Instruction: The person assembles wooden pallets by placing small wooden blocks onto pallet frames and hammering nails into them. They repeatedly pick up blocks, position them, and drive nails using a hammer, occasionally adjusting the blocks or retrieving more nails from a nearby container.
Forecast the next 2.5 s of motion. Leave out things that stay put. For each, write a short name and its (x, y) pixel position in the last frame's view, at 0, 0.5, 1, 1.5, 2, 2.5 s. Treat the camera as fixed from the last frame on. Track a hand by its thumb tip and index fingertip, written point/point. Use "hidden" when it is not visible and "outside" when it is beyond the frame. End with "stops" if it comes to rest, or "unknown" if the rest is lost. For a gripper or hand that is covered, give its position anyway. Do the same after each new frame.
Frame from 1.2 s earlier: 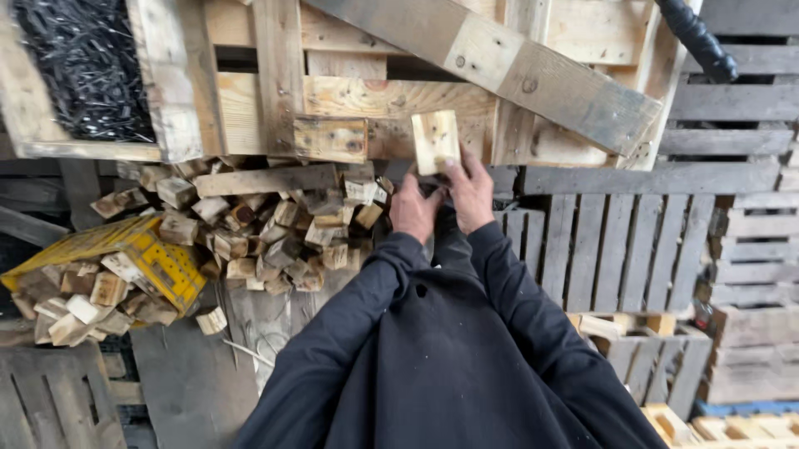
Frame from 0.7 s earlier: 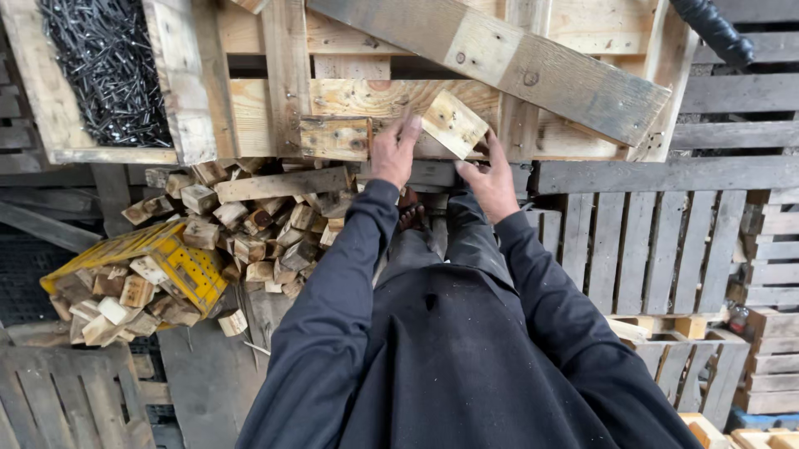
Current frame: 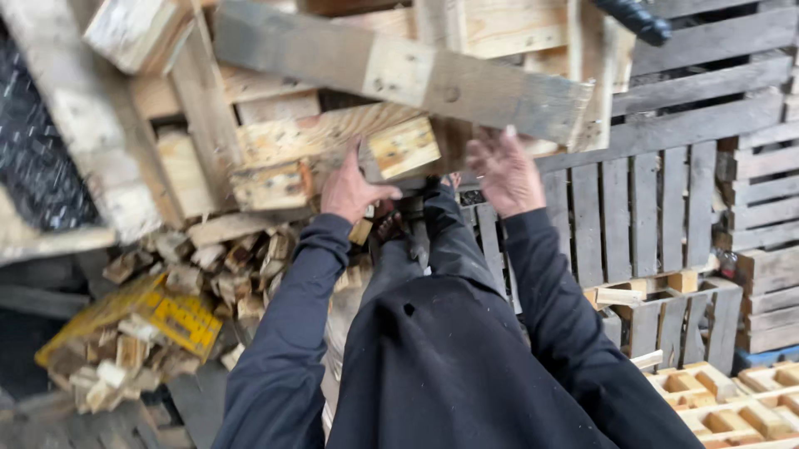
small pale wooden block: (401, 147) (395, 158) (409, 183) hidden hidden hidden
long weathered plank with a pale patch: (399, 71) (377, 100) (415, 147) stops
left hand: (399, 196)/(356, 140) (396, 181)/(361, 146) (410, 190)/(409, 181) (386, 199)/(341, 143) (395, 184)/(358, 119) (393, 191)/(355, 124)
right hand: (510, 131)/(497, 131) (546, 121)/(517, 122) (531, 143)/(503, 144) (534, 148)/(507, 147) (439, 193)/(457, 165) (415, 169)/(427, 118)

